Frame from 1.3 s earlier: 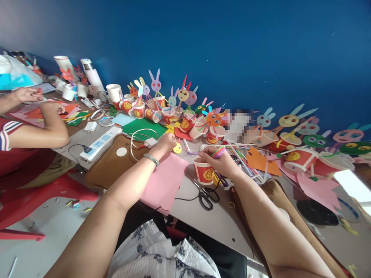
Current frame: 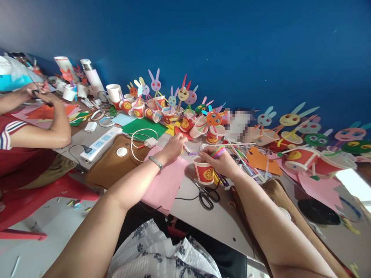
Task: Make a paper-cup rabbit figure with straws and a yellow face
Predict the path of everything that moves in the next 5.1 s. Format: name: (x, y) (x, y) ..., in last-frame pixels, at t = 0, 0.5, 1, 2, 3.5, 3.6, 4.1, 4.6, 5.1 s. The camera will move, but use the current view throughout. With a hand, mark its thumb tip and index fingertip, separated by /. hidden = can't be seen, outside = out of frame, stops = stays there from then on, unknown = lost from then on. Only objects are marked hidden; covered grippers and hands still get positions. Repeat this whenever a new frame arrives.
red paper cup: (205, 171) (205, 172) (204, 171) (205, 170) (204, 152) (204, 152) (206, 154) (203, 157) (201, 158)
bunch of colored straws: (219, 153) (219, 152) (218, 152) (219, 152) (234, 147) (230, 145) (238, 151) (234, 175) (226, 171)
yellow paper rabbit face: (184, 146) hidden hidden (176, 145) (176, 145) (176, 145) (176, 145) hidden hidden
left hand: (181, 144)/(185, 145) (184, 149)/(190, 149) (185, 149)/(188, 149) (199, 178)/(205, 159) (207, 167)/(203, 144) (206, 167)/(203, 143) (210, 169)/(205, 142) (210, 176)/(205, 145) (211, 176)/(209, 145)
right hand: (197, 152)/(200, 159) (198, 152)/(200, 159) (197, 152)/(200, 159) (198, 151)/(201, 158) (215, 145)/(218, 145) (211, 149)/(215, 146) (215, 151)/(213, 150) (210, 160)/(213, 163) (206, 161)/(205, 163)

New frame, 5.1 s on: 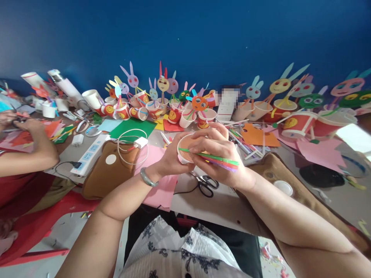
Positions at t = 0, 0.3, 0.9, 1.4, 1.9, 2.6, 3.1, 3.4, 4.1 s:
red paper cup: (186, 150) (186, 149) (195, 153) (195, 147) (200, 153) (197, 152) (194, 157) (194, 157) (191, 158)
bunch of colored straws: (212, 158) (209, 154) (215, 136) (211, 130) (206, 132) (202, 133) (196, 138) (197, 138) (193, 137)
left hand: (201, 166)/(193, 134) (201, 159)/(198, 135) (190, 144)/(189, 142) (187, 139)/(185, 139) (190, 150)/(186, 146) (188, 149)/(196, 146) (191, 151)/(190, 150) (192, 149)/(190, 148) (193, 150)/(192, 145)
right hand: (191, 153)/(190, 155) (189, 150)/(190, 152) (190, 141)/(196, 141) (192, 136)/(198, 134) (196, 137)/(196, 137) (192, 140)/(194, 143) (187, 148)/(193, 149) (188, 148)/(192, 148) (189, 146)/(189, 145)

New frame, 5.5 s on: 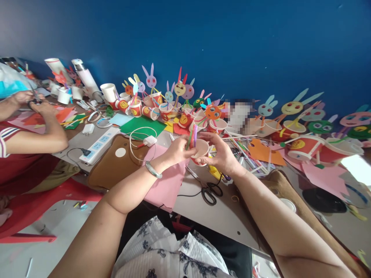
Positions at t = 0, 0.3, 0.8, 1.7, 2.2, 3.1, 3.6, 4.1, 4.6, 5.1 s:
left hand: (199, 149)/(191, 150) (198, 145)/(189, 148) (195, 148)/(186, 155) (198, 147)/(190, 155) (197, 145)/(186, 151) (201, 146)/(190, 153) (196, 149)/(186, 152) (192, 149)/(186, 152) (199, 150)/(189, 151) (198, 148)/(192, 150)
right hand: (194, 158)/(199, 135) (192, 156)/(195, 139) (191, 156)/(194, 140) (188, 159)/(191, 143) (190, 158)/(192, 140) stops

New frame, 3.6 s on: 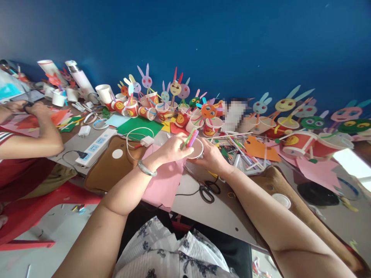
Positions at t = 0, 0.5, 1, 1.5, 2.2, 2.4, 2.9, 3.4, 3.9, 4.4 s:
bunch of colored straws: (191, 138) (191, 136) (189, 138) (193, 136) (185, 138) (182, 136) (193, 132) (191, 140) (191, 145) (186, 143)
left hand: (193, 147)/(183, 151) (189, 148)/(183, 151) (196, 149)/(186, 150) (195, 147)/(189, 149) (194, 144)/(188, 148) (195, 142)/(192, 140) (193, 140)/(192, 146) (192, 144)/(190, 146) (191, 147)/(189, 151) (188, 145)/(185, 151)

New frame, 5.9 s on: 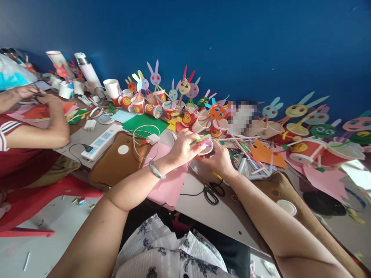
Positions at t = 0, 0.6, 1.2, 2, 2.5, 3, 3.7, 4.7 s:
red paper cup: (205, 148) (205, 148) (203, 150) (195, 153) (194, 150) stops
white charger with cable: (152, 139) (152, 139) (152, 139) (152, 139) (153, 140) (140, 126) (55, 126) (139, 145)
left hand: (205, 144)/(203, 145) (205, 142)/(206, 143) (206, 145)/(203, 147) (202, 142)/(196, 139) (151, 137)/(152, 138) (118, 125)/(119, 132) (62, 139)/(73, 150) (132, 138)/(134, 127)
right hand: (193, 154)/(201, 143) (194, 152)/(200, 144) (194, 155)/(201, 150) (188, 161)/(195, 153) (189, 157)/(196, 148) stops

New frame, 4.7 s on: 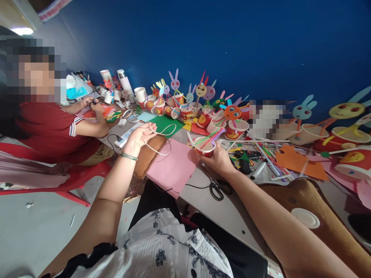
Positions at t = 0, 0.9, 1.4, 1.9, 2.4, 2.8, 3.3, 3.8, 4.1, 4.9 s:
red paper cup: (205, 148) (205, 147) (205, 147) (205, 147) (205, 147) (205, 147) (206, 146) (214, 140) (217, 140) (217, 140)
bunch of colored straws: (213, 138) (213, 138) (212, 138) (213, 138) (213, 138) (213, 138) (216, 136) (227, 133) (230, 133) (231, 132)
white charger with cable: (155, 139) (158, 131) (163, 126) (166, 133) (167, 135) (169, 135) (168, 122) stops
left hand: (151, 132)/(153, 124) (149, 66)/(150, 56) (137, 5)/outside outside (174, 88)/(182, 88) (173, 148)/(171, 151) (194, 137)/(195, 131) (208, 144)/(205, 129) (203, 135)/(202, 136) (204, 135)/(202, 135)
right hand: (198, 153)/(207, 146) (197, 153)/(207, 146) (198, 153)/(207, 146) (198, 154)/(207, 147) (198, 153)/(208, 147) (198, 154)/(207, 147) (199, 152)/(208, 144) (205, 146)/(214, 138) (206, 144)/(218, 138) (206, 144)/(219, 138)

